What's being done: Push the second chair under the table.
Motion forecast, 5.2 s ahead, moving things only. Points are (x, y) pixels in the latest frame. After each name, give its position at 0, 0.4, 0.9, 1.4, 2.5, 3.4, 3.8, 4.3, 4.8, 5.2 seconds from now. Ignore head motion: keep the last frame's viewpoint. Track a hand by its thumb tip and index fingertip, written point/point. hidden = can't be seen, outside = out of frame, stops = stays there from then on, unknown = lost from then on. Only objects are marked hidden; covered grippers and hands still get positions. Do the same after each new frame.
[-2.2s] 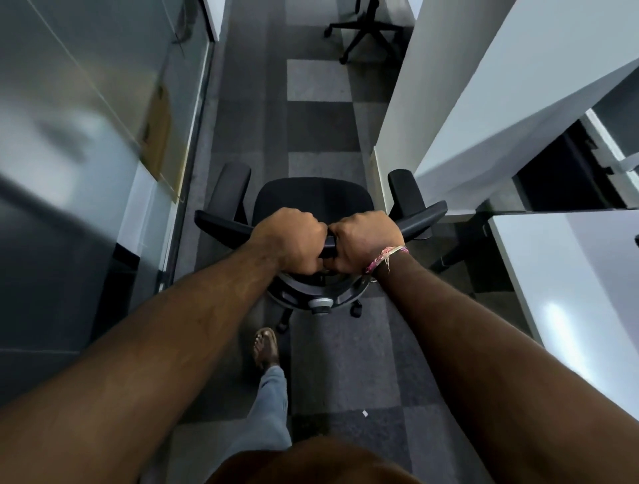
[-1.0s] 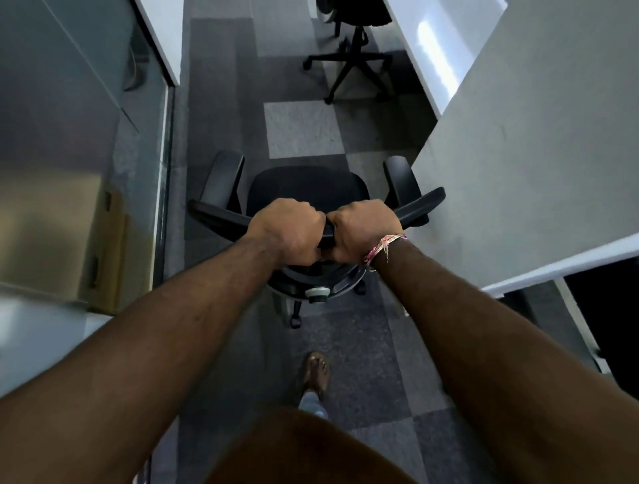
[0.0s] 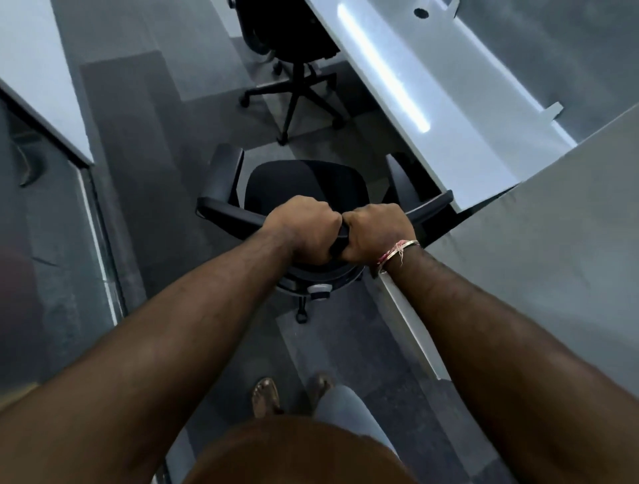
black office chair: (315, 215) (336, 132) (341, 78) (302, 48) (263, 18) (317, 31) (354, 51) (375, 54) (371, 48) (350, 34)
left hand: (335, 241)/(322, 236) (343, 157)/(330, 150) (341, 100)/(331, 91) (295, 72)/(292, 64) (254, 49)/(256, 42) (314, 55)/(313, 43) (352, 70)/(354, 62) (371, 68)/(376, 65) (370, 63)/(374, 62) (366, 53)/(372, 46)
right hand: (332, 242)/(356, 236) (344, 157)/(361, 151) (344, 104)/(355, 95) (300, 76)/(311, 76) (255, 48)/(268, 58) (315, 58)/(328, 64) (357, 75)/(369, 71) (377, 70)/(389, 76) (373, 67)/(385, 76) (370, 64)/(387, 65)

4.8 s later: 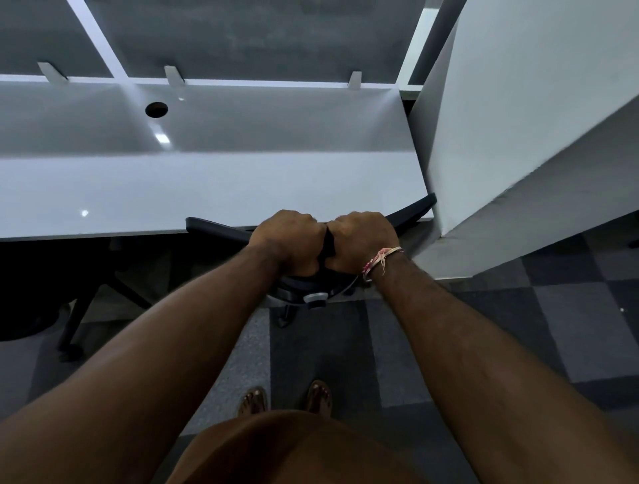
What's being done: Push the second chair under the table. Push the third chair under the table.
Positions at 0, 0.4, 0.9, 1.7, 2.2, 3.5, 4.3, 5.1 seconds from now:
black office chair: (315, 250) (310, 279) (299, 319) (299, 319) hidden hidden hidden hidden
left hand: (313, 252)/(309, 245) (321, 261)/(318, 249) (422, 301)/(425, 277) outside outside outside outside outside
right hand: (325, 253)/(341, 244) (336, 262)/(347, 243) (426, 300)/(453, 281) outside outside outside outside outside

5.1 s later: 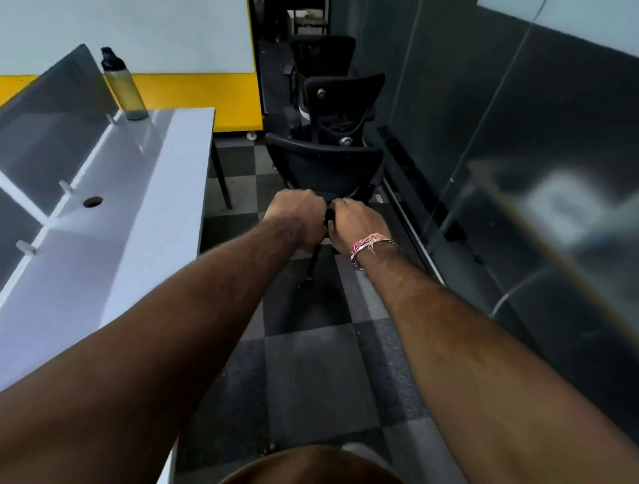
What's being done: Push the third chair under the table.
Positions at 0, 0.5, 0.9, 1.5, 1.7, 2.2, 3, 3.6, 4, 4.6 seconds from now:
black office chair: (324, 190) (324, 190) (323, 185) (325, 197) (325, 199) (321, 202) (321, 237) (320, 264) (318, 308) (328, 419)
left hand: (325, 223)/(313, 219) (318, 162)/(311, 162) (319, 146)/(318, 142) (310, 149)/(310, 148) (310, 151)/(308, 152) (322, 159)/(320, 162) (367, 207)/(364, 211) (399, 243)/(396, 248) (421, 308)/(416, 314) (510, 448)/(506, 457)
right hand: (333, 220)/(335, 212) (325, 166)/(326, 160) (327, 142)/(326, 140) (311, 150)/(315, 149) (312, 151)/(316, 154) (328, 160)/(334, 160) (373, 208)/(378, 206) (406, 245)/(404, 239) (425, 308)/(427, 301) (506, 437)/(512, 424)

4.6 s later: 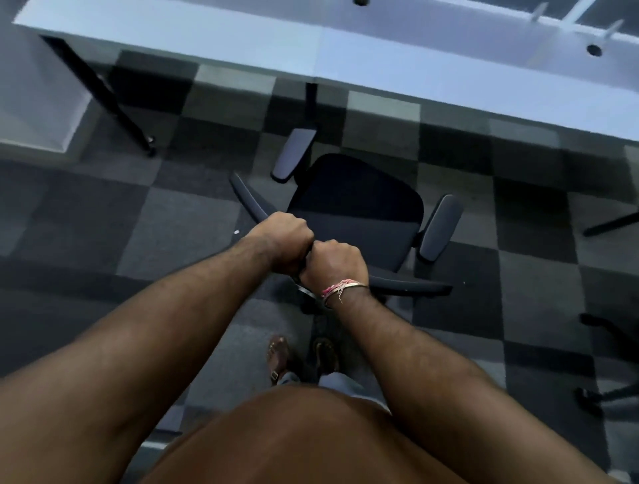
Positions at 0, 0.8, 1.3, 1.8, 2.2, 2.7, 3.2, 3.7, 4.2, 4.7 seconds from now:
black office chair: (344, 228) (262, 214) (225, 182) (141, 123) (110, 89) (108, 51) (106, 37) (102, 20) (98, 16) (73, 11)
left hand: (302, 254)/(296, 252) (277, 256)/(263, 261) (253, 225)/(235, 230) (162, 165)/(146, 168) (113, 129)/(98, 130) (96, 82)/(89, 81) (99, 51)/(96, 51) (97, 30)/(93, 27) (97, 27)/(93, 25) (99, 19)/(104, 16)
right hand: (309, 258)/(317, 264) (275, 257)/(290, 252) (245, 222)/(262, 217) (157, 166)/(173, 163) (108, 130)/(126, 129) (83, 74)/(105, 76) (91, 49)/(110, 50) (95, 28)/(108, 25) (95, 22)/(110, 22) (100, 23)/(121, 21)

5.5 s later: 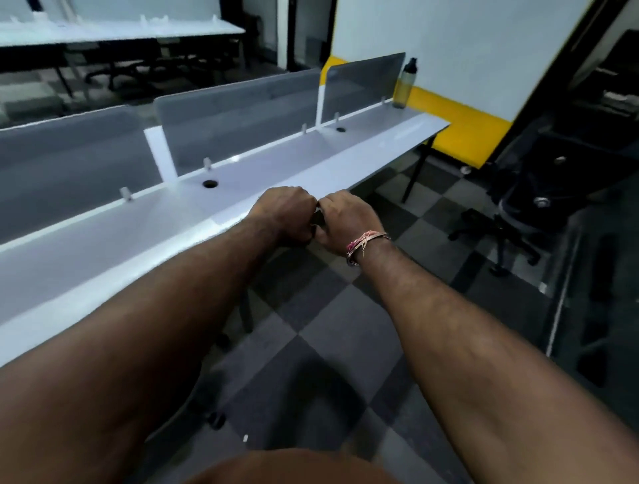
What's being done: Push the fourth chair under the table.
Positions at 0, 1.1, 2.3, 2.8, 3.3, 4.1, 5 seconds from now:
black office chair: (549, 190) (549, 190) (549, 190) (548, 184) (545, 187) (537, 188) (502, 191)
left hand: (312, 224)/(306, 217) (530, 156)/(528, 152) (594, 144)/(594, 141) (590, 145)/(588, 141) (583, 151)/(578, 150) (570, 155)/(566, 154) (550, 160)/(545, 161)
right hand: (321, 230)/(328, 218) (537, 163)/(539, 160) (600, 145)/(601, 143) (591, 147)/(592, 145) (583, 150)/(586, 153) (574, 152)/(579, 154) (550, 163)/(554, 162)

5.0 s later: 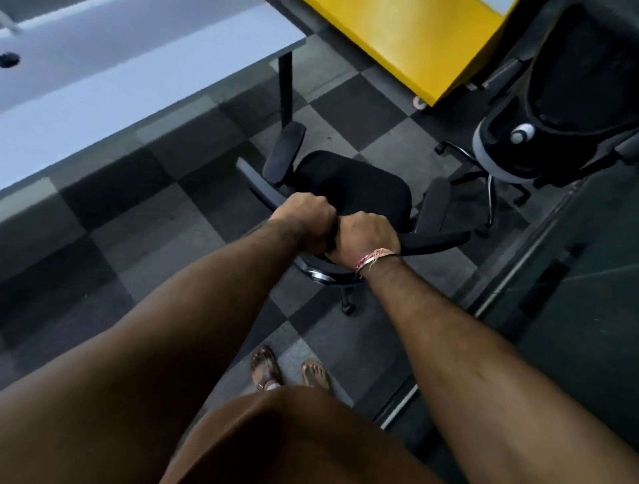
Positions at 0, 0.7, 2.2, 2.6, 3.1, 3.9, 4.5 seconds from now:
black office chair: (344, 215) (285, 241) (77, 427) (59, 455) (48, 445) outside outside
left hand: (331, 234)/(320, 231) (256, 299)/(244, 298) outside outside outside outside outside
right hand: (326, 241)/(343, 238) (255, 295)/(270, 293) outside outside outside outside outside

